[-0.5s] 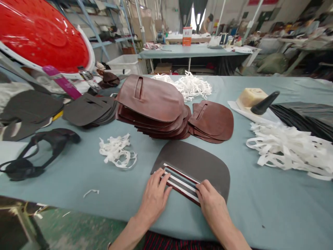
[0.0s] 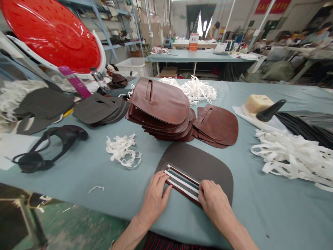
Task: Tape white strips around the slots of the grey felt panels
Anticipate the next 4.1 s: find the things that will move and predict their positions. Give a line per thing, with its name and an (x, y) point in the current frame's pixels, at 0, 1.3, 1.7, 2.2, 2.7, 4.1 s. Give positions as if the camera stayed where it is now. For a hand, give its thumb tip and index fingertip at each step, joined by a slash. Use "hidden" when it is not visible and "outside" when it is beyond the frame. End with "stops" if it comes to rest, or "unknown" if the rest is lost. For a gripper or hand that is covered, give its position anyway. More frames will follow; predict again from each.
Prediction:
left hand: (168, 186)/(170, 178) (170, 187)/(174, 176) (170, 187)/(175, 177) (171, 187)/(176, 177) (172, 187)/(176, 178) (227, 218)/(233, 216)
right hand: (202, 189)/(201, 192) (194, 190)/(189, 184) (179, 190)/(178, 187) (223, 215)/(215, 211) (223, 215)/(215, 211) (238, 221)/(235, 218)

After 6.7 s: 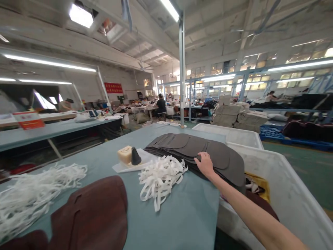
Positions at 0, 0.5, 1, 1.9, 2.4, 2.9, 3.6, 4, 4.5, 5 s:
slotted dark grey felt panel: (219, 158) (204, 147) outside outside outside outside stops
wide white tape strip: hidden hidden hidden hidden hidden (152, 206) (139, 239) outside outside outside
right hand: (197, 158)/(198, 156) (201, 146)/(201, 149) outside outside outside (156, 214)/(157, 215) (167, 201)/(156, 200) outside outside outside

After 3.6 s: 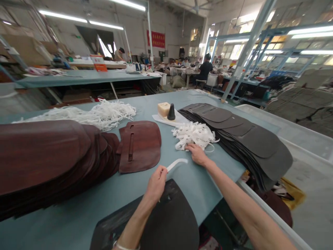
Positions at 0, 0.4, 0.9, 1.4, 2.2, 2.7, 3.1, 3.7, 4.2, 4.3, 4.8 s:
wide white tape strip: (176, 162) (151, 224) (136, 226) (135, 207) (136, 204) (133, 205) (134, 208) stops
left hand: (168, 168)/(169, 174) (151, 211)/(154, 212) (112, 243)/outside (101, 226)/(100, 235) (104, 224)/(101, 235) (118, 233)/(122, 214) (108, 235)/(109, 223) (104, 239)/(109, 217) (102, 241)/(109, 217) (102, 241)/(109, 217) (106, 240)/(113, 221)
right hand: (193, 155)/(184, 150) (152, 204)/(149, 216) (165, 210)/(171, 211) (168, 188)/(172, 192) (170, 184)/(173, 187) (153, 205)/(141, 203) (137, 204)/(142, 201) (114, 223)/(114, 222) (164, 197)/(161, 197) (165, 194)/(163, 197) (129, 206)/(130, 207)

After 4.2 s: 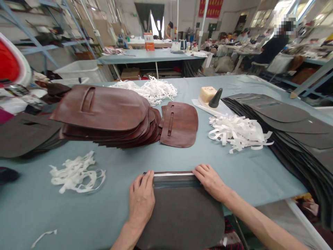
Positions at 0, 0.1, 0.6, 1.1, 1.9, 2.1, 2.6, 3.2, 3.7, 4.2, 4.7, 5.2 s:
left hand: (149, 185)/(153, 172) (148, 185)/(153, 172) (151, 185)/(155, 175) (150, 184)/(155, 170) (155, 185)/(161, 172) (158, 184)/(163, 174) (165, 184)/(170, 173) (177, 180)/(184, 172) (193, 184)/(197, 176) (197, 182)/(201, 175) (191, 185)/(195, 180) (197, 184)/(203, 179)
right hand: (198, 176)/(194, 175) (198, 175)/(195, 176) (167, 170)/(167, 172) (168, 171)/(167, 172) (193, 173)/(189, 174) (170, 178)/(168, 176) (201, 180)/(197, 177) (210, 176)/(210, 179) (213, 175)/(212, 178) (207, 176)/(201, 174) (205, 179)/(204, 177) (205, 172)/(206, 176)

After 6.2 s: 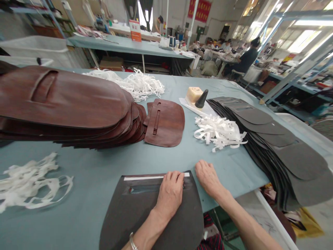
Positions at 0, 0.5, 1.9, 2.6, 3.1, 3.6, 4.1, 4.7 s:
narrow white tape strip: hidden hidden (100, 194) (116, 204) (106, 198) (100, 196) (109, 196) (158, 195)
narrow white tape strip: hidden hidden hidden hidden (84, 188) (83, 188) (71, 208) (71, 208)
left hand: (180, 183)/(185, 176) (181, 185)/(183, 175) (75, 195)/(81, 189) (75, 198)/(90, 183) (100, 197)/(106, 194) (90, 195)/(96, 198) (93, 199)/(98, 184) (131, 200)/(131, 206)
right hand: (199, 169)/(198, 172) (186, 177)/(183, 175) (129, 192)/(128, 199) (141, 204)/(142, 195) (111, 197)/(112, 197) (113, 196)/(112, 198) (114, 198)/(113, 203) (180, 189)/(182, 195)

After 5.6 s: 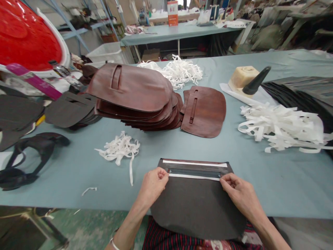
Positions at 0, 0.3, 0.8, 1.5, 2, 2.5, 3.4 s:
left hand: (167, 175)/(167, 179) (168, 174)/(166, 179) (173, 187)/(175, 176) (217, 191)/(221, 187) (172, 178)/(170, 183) (166, 176)/(167, 180) (170, 184)/(174, 176)
right hand: (222, 181)/(223, 185) (223, 181)/(223, 185) (228, 182)/(227, 185) (227, 189)/(230, 195) (226, 182)/(227, 187) (225, 181)/(227, 186) (230, 183)/(228, 186)

